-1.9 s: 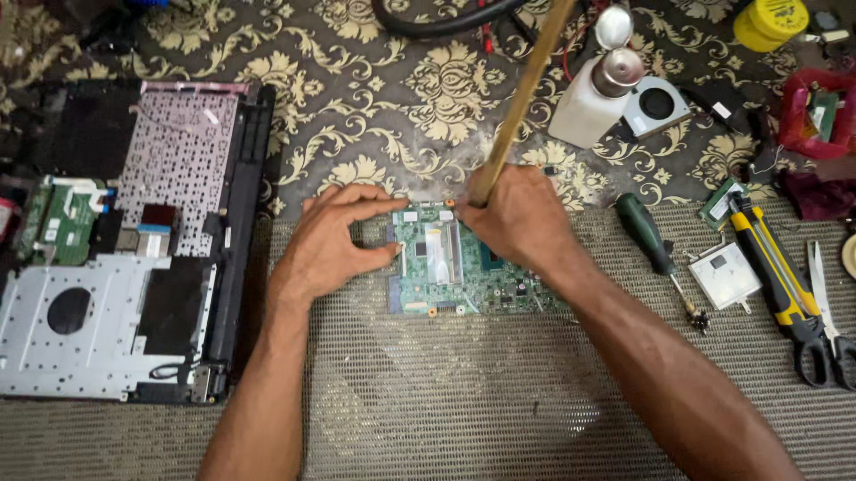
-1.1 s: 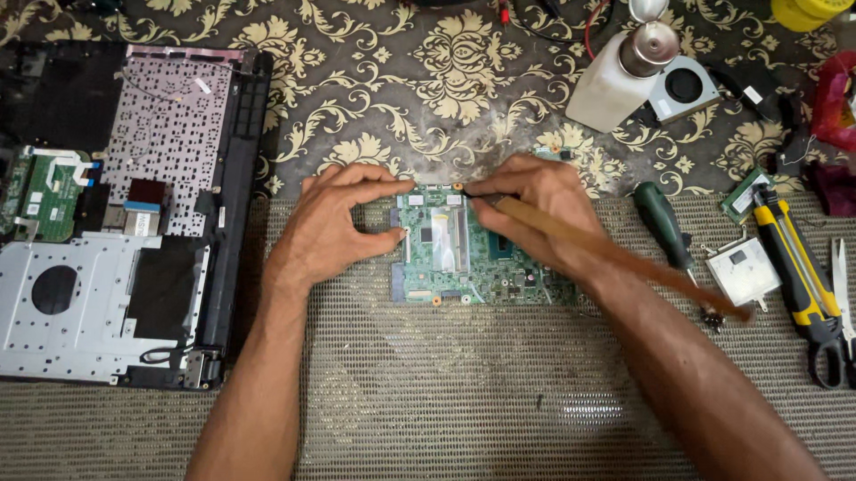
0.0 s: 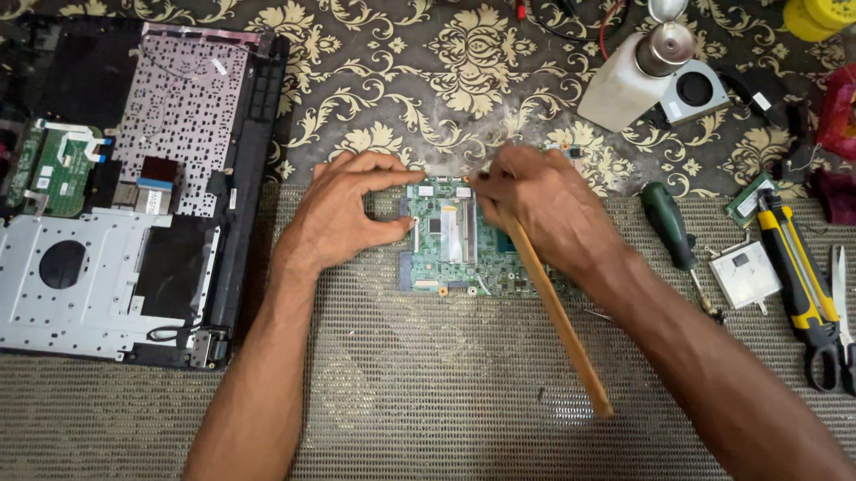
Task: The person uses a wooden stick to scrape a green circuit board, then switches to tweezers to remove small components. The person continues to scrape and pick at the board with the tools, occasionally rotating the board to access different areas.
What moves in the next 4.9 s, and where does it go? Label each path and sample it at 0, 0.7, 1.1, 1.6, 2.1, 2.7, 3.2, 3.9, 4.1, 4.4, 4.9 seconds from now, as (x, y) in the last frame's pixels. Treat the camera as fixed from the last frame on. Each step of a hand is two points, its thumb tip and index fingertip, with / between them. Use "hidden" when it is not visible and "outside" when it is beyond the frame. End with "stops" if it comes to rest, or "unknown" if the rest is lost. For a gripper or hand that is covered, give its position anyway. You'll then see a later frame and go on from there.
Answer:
wooden-handled brush: (548, 297) (630, 232) (627, 231) (576, 283) (558, 270) (594, 203) (596, 269) (628, 243) (573, 280) (586, 305) (838, 286)
right hand: (486, 201)/(488, 196) (494, 203)/(478, 195) (496, 202)/(482, 194) (494, 200)/(486, 204) (490, 198)/(487, 203) (499, 163)/(491, 152) (491, 211)/(485, 205) (505, 178)/(498, 169) (491, 202)/(487, 197) (492, 251)/(487, 240) (686, 320)/(666, 320)

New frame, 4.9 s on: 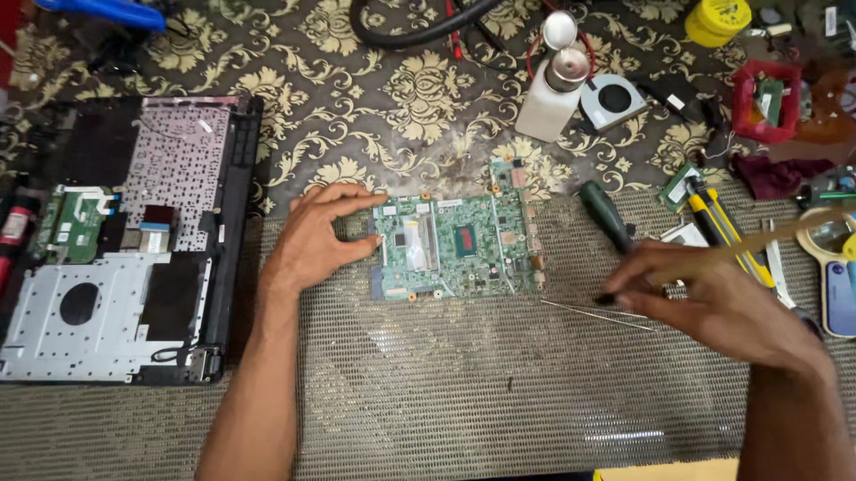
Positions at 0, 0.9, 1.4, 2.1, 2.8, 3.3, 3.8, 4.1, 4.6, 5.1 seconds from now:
wooden-handled brush: (733, 251) (506, 201) (561, 171) (559, 179) (566, 185) (587, 153) (545, 167) (581, 161) (570, 179) (561, 174)
right hand: (620, 299)/(606, 301) (461, 241)/(455, 243) (469, 228)/(469, 235) (475, 226)/(469, 227) (491, 267)/(497, 264) (493, 250)/(491, 244) (454, 245)/(449, 252) (467, 259)/(460, 259) (483, 211)/(480, 217) (463, 234)/(457, 238)

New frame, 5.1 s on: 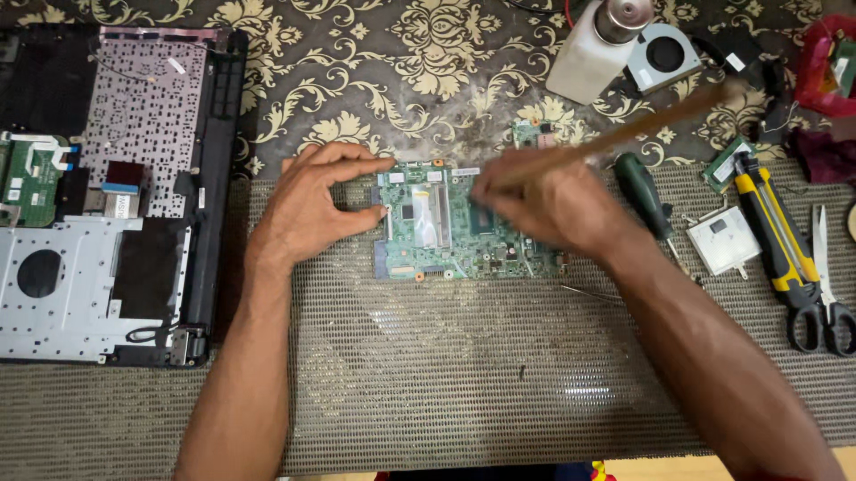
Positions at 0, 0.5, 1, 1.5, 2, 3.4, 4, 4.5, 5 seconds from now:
wooden-handled brush: (606, 140) (619, 181) (617, 136) (630, 301) (679, 187) (550, 160) (595, 124) (599, 165) (642, 178)
right hand: (482, 206)/(475, 211) (489, 212)/(484, 217) (494, 179)/(486, 177) (500, 240)/(494, 235) (509, 206)/(506, 204) (486, 244)/(482, 243) (481, 243)/(479, 230) (484, 212)/(484, 216) (501, 192)/(502, 185)

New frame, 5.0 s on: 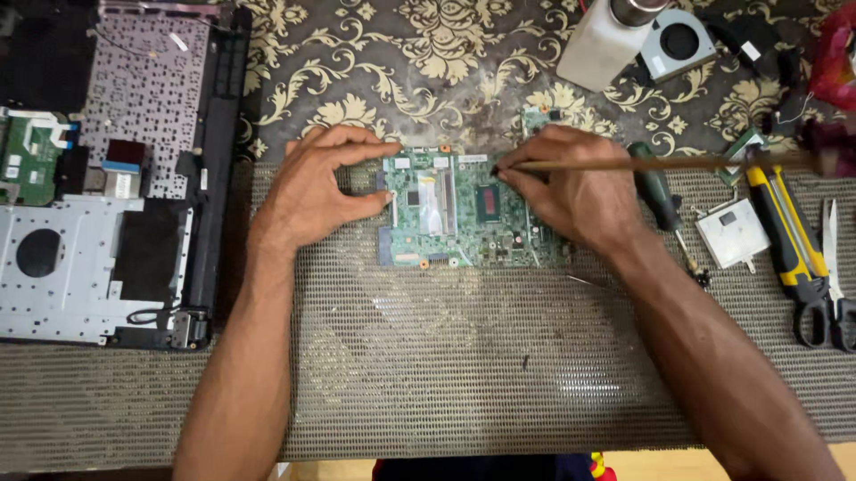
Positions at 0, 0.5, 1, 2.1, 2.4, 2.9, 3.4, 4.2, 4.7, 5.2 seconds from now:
wooden-handled brush: (655, 163) (761, 155) (693, 190) stops
metal tweezers: (607, 287) (607, 287) (607, 287) (657, 253) (520, 219) (511, 226) (505, 226) (502, 228) (506, 227) (505, 234)
right hand: (508, 178)/(509, 172) (733, 296)/(729, 261) (687, 308)/(687, 264) (614, 280)/(608, 267) (490, 256)/(483, 244) (480, 259)/(478, 244) (481, 255)/(477, 245) (484, 262)/(478, 243) (483, 258)/(478, 243) (483, 264)/(481, 250)

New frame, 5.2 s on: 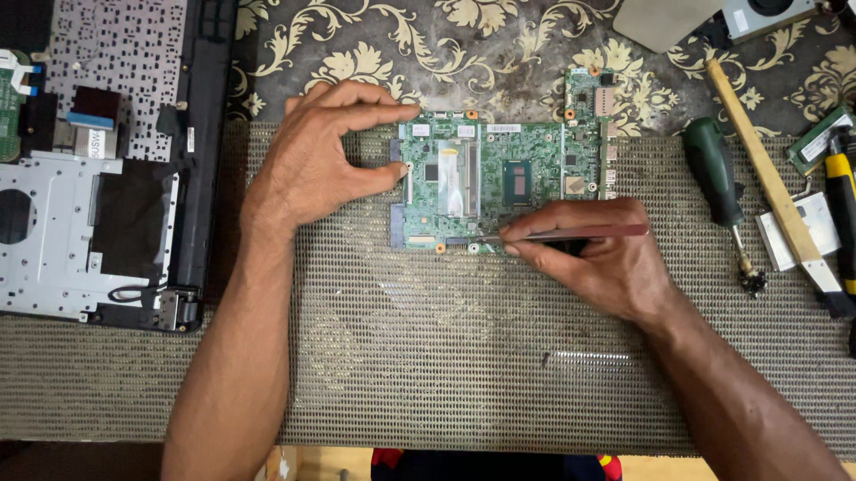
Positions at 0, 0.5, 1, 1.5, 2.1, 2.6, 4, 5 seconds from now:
metal tweezers: (558, 235) (563, 235) (564, 233) (561, 234) (558, 228) (561, 228) (556, 195) (549, 202)
right hand: (511, 254)/(509, 237) (516, 257)/(512, 243) (522, 253)/(512, 241) (516, 254)/(508, 238) (507, 250)/(506, 228) (506, 249)/(505, 229) (521, 231)/(506, 217) (520, 230)/(507, 228)

